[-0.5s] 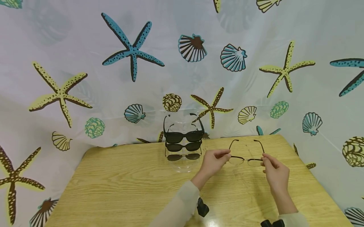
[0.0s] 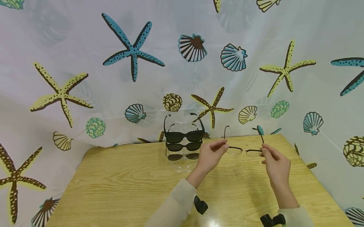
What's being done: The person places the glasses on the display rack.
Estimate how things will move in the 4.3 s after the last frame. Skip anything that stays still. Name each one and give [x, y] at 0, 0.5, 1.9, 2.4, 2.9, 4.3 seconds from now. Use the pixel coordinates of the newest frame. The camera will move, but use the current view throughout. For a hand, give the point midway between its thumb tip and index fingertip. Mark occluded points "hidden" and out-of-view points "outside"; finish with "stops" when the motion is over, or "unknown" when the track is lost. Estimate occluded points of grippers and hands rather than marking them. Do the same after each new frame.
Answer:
clear-lens half-rim eyeglasses: [245, 151] [240, 143] [208, 130] [194, 128] [187, 127] [185, 126]
left hand: [214, 140] [209, 134] [179, 125] [165, 123] [160, 122] [159, 121]
right hand: [245, 142] [241, 134] [210, 122] [198, 119] [191, 118] [188, 118]

